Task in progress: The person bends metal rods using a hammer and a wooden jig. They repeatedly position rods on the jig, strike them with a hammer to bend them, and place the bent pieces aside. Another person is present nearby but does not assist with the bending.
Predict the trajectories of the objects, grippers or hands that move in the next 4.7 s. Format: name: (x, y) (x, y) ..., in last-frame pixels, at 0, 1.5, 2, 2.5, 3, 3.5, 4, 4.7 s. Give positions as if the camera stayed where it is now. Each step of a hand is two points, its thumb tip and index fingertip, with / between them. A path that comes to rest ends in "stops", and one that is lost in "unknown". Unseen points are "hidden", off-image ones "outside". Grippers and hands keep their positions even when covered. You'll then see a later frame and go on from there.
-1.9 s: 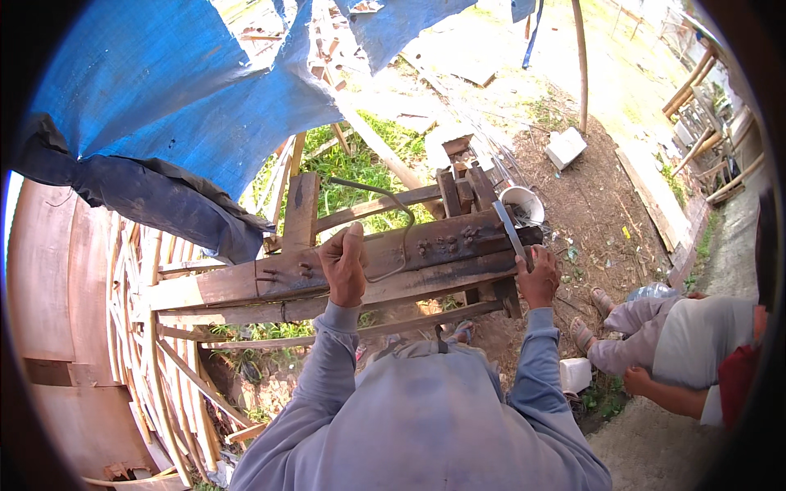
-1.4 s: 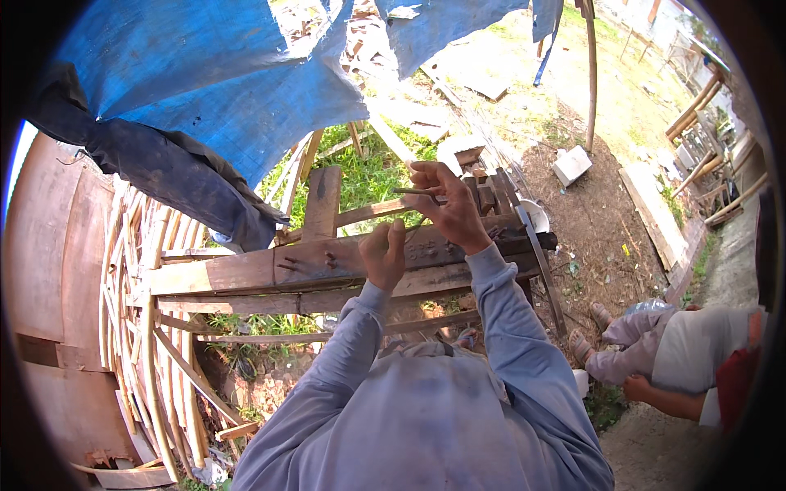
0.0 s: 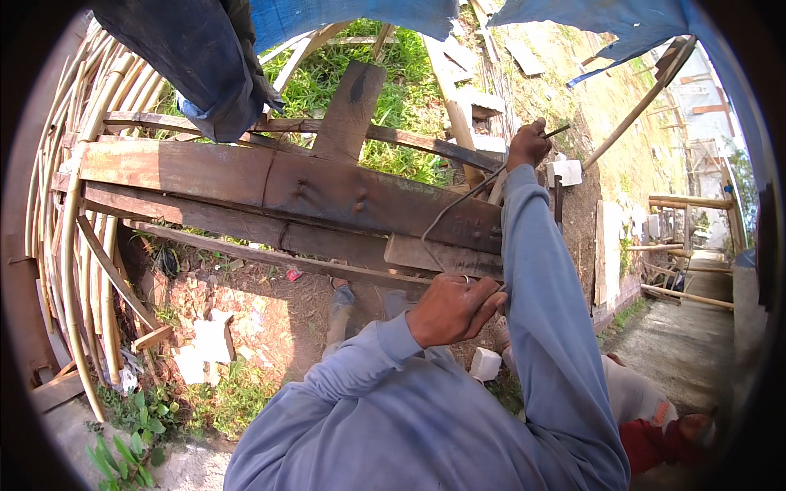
bent metal rod: (445, 211) (454, 199) (425, 195) (487, 222) (568, 241) (565, 253) (572, 242) (538, 236)
notched metal bending bar (hammer): (559, 206) hidden (551, 245) (578, 284) (538, 299) (521, 302) stops
left hand: (499, 298)/(486, 297) (329, 195)/(339, 225) (283, 233)/(304, 249) (325, 221)/(344, 234) (513, 162)/(512, 185) (533, 178)/(525, 193) (524, 196)/(511, 219) (498, 194)/(481, 188)
right hand: (544, 119)/(531, 134) (558, 151)/(572, 148) (526, 285)/(535, 288) (539, 291)/(535, 296) (510, 331)/(505, 334) (496, 331)/(494, 336) (496, 334)/(492, 340) (500, 335)/(506, 333)

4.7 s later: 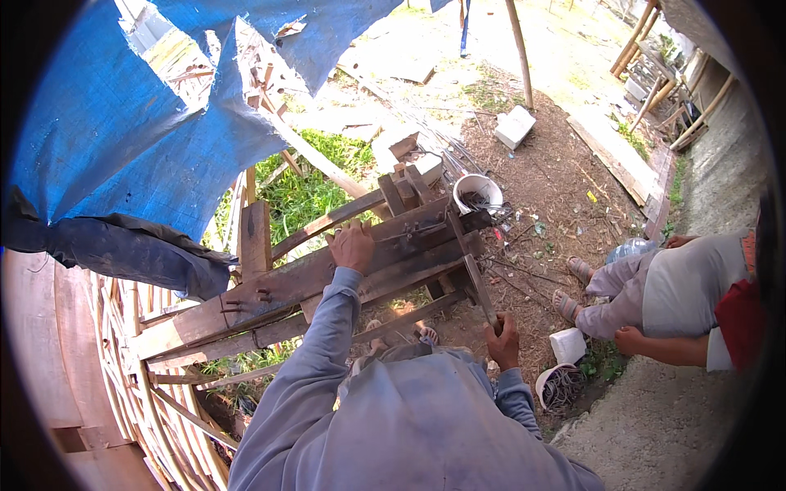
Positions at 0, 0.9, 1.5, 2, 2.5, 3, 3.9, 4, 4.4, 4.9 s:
bent metal rod: (440, 218) (433, 205) (432, 213) (438, 216) (443, 219) (447, 219) (449, 221) (453, 216) (409, 228) (419, 229)
notched metal bending bar (hammer): (478, 282) (516, 236) (515, 235) (516, 241) (514, 253) (505, 279) (483, 287) (486, 285) (485, 274) (488, 287)
left hand: (366, 221)/(357, 226) (364, 222)/(359, 228) (363, 223)/(361, 226) (363, 220)/(362, 231) (366, 218)/(363, 229) (369, 214)/(367, 220) (368, 213)/(370, 224) (366, 212)/(369, 222) (326, 220)/(329, 233) (343, 222)/(337, 231)
right hand: (484, 325)/(494, 318) (542, 254)/(549, 244) (541, 252)/(549, 239) (531, 256)/(552, 263) (526, 273)/(546, 284) (506, 296)/(523, 315) (485, 307)/(496, 325) (487, 305)/(498, 324) (486, 305)/(490, 323) (491, 307)/(500, 327)

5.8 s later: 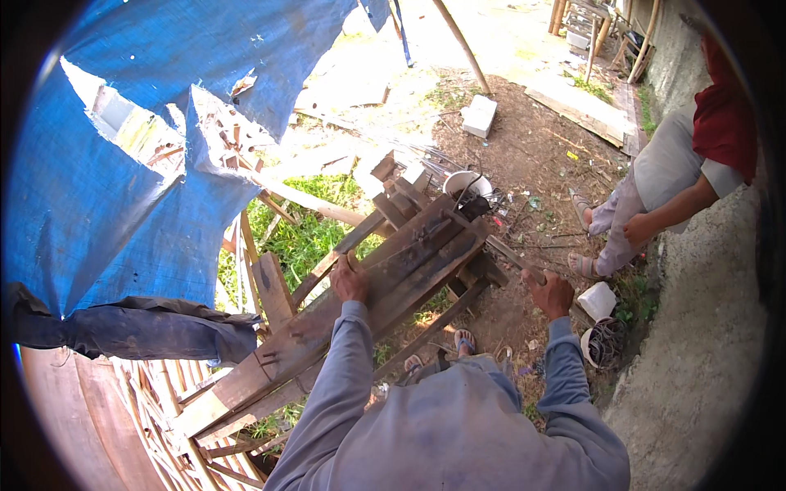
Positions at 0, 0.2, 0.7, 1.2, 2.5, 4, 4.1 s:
bent metal rod: (421, 237) (421, 238) (425, 236) (425, 235) (425, 229) (354, 313) (354, 312)
notched metal bending bar (hammer): (511, 255) (511, 255) (521, 246) (515, 260) (528, 245) (411, 305) (410, 304)
left hand: (351, 253)/(351, 261) (352, 253)/(352, 262) (355, 251)/(354, 261) (356, 247)/(355, 257) (368, 232)/(372, 242) (345, 370)/(369, 355) (347, 367)/(371, 354)
right hand: (525, 274)/(544, 287) (524, 275)/(543, 287) (534, 263)/(553, 267) (523, 281)/(541, 292) (530, 277)/(541, 290) (435, 319)/(443, 310) (434, 319)/(443, 310)

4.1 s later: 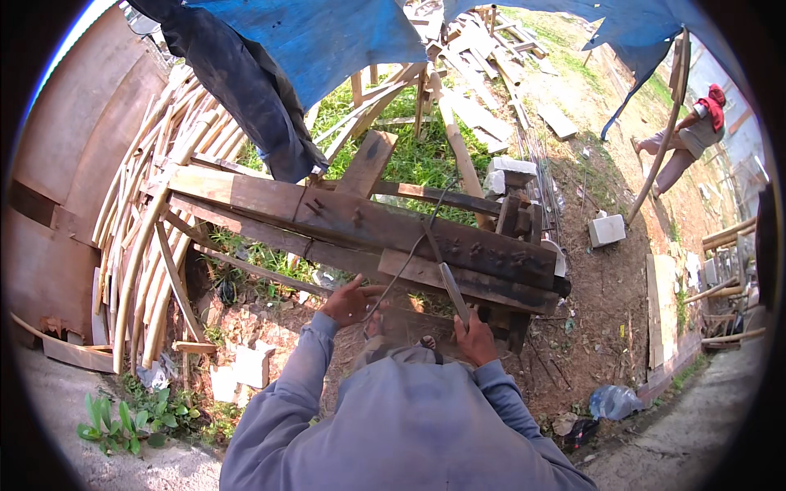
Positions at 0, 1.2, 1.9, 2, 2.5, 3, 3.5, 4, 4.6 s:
bent metal rod: (415, 248) (426, 226) (427, 215) (427, 216) (419, 219) (397, 210) (408, 219) stops
notched metal bending bar (hammer): (453, 290) (477, 297) (448, 286) (448, 281) (453, 280) (452, 287) (442, 290) (434, 277) (443, 261)
left hand: (364, 277)/(388, 288) (388, 265)/(386, 282) (385, 265)/(382, 282) (384, 265)/(381, 281) (380, 266)/(379, 283) (365, 279)/(364, 284) (373, 283)/(371, 290) (368, 279)/(367, 290) (367, 282)/(365, 291)
right hand: (456, 319)/(466, 319) (445, 329)/(457, 327) (448, 311)/(462, 315) (449, 310)/(461, 314) (444, 310)/(456, 315) (448, 322)/(458, 323) (441, 319)/(453, 327) (437, 299)/(451, 307) (442, 302)/(453, 310)

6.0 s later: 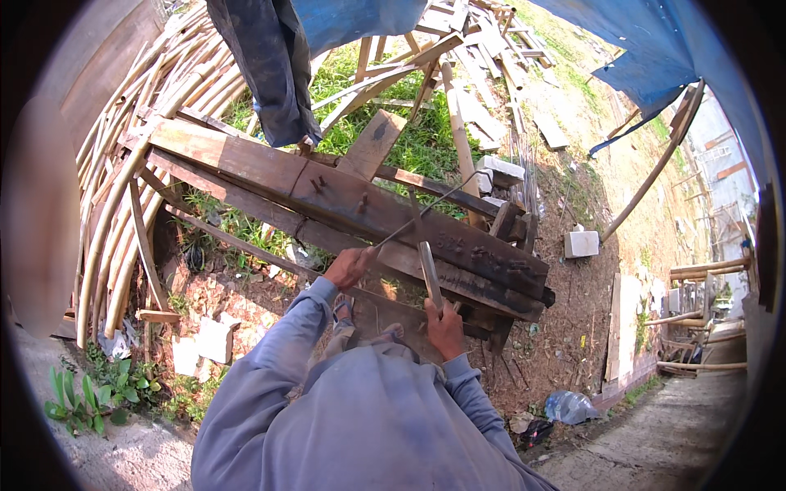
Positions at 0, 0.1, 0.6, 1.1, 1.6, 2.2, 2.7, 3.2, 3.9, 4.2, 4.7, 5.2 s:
bent metal rod: (420, 215) (424, 212) (422, 209) (416, 210) (417, 204) (419, 203) (413, 210) (409, 217) (400, 223) (401, 224) (392, 236) (420, 225)
notched metal bending bar (hammer): (431, 273) (443, 265) (455, 264) (434, 272) (486, 293) (429, 270) (429, 275) (431, 272) (446, 266) (429, 275) (440, 272) (447, 243)
left hand: (374, 248)/(363, 261) (375, 244)/(364, 258) (376, 245)/(363, 262) (376, 244)/(361, 265) (376, 241)/(358, 263) (374, 245)/(359, 271) (367, 254)/(350, 276) (352, 270)/(341, 288) (345, 279)/(344, 284) (344, 283)/(342, 289) (339, 291)/(333, 313) (420, 298)/(423, 310)
right hand: (428, 302)/(438, 311) (435, 302)/(444, 309) (444, 304)/(449, 309) (421, 314)/(432, 315) (438, 307)/(446, 314) (430, 297)/(438, 305) (430, 302)/(438, 309) (435, 301)/(443, 311) (440, 304)/(447, 310) (433, 301)/(443, 310) (433, 305)/(442, 309) (424, 292)/(433, 292)

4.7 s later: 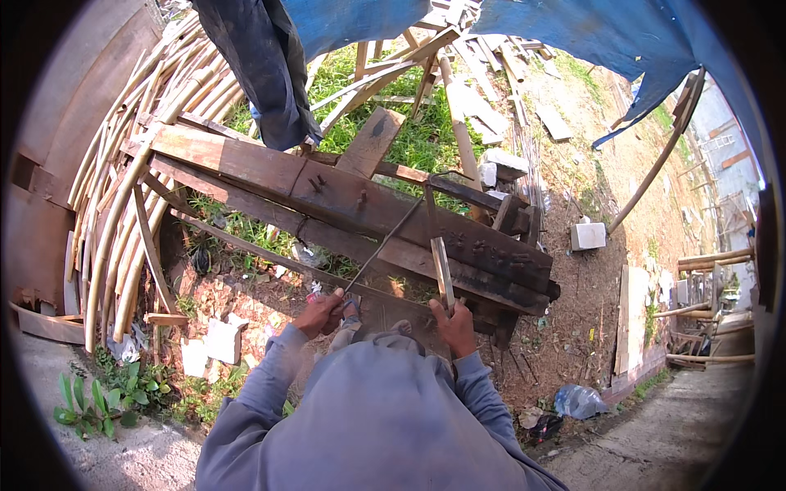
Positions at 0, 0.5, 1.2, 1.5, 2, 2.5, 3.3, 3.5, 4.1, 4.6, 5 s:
bent metal rod: (393, 232) (420, 221) (427, 238) (425, 255) (449, 227) (395, 217) (393, 228) (400, 222) (394, 246) (382, 249) (383, 249)
notched metal bending bar (hammer): (442, 268) (448, 237) (490, 252) (510, 261) (591, 271) (511, 272) (449, 271) (436, 268) (441, 282) (510, 276) (460, 271)
left hand: (341, 289)/(335, 311) (423, 294)/(427, 306) (418, 235)/(428, 212) (401, 242)/(406, 231) (363, 265)/(354, 268) (346, 272)/(340, 274) (353, 259)/(349, 264) (351, 261)/(347, 266) (342, 283)/(336, 293) (333, 300)/(329, 311) (333, 301)/(330, 311)
right hand: (436, 301)/(445, 305) (426, 288)/(436, 288) (460, 310)/(470, 301) (476, 329)/(483, 318) (561, 305)/(555, 314) (492, 307)/(487, 315) (435, 301)/(448, 304) (438, 300)/(450, 305) (439, 311)/(446, 315) (468, 299)/(469, 304) (445, 306)/(451, 311)

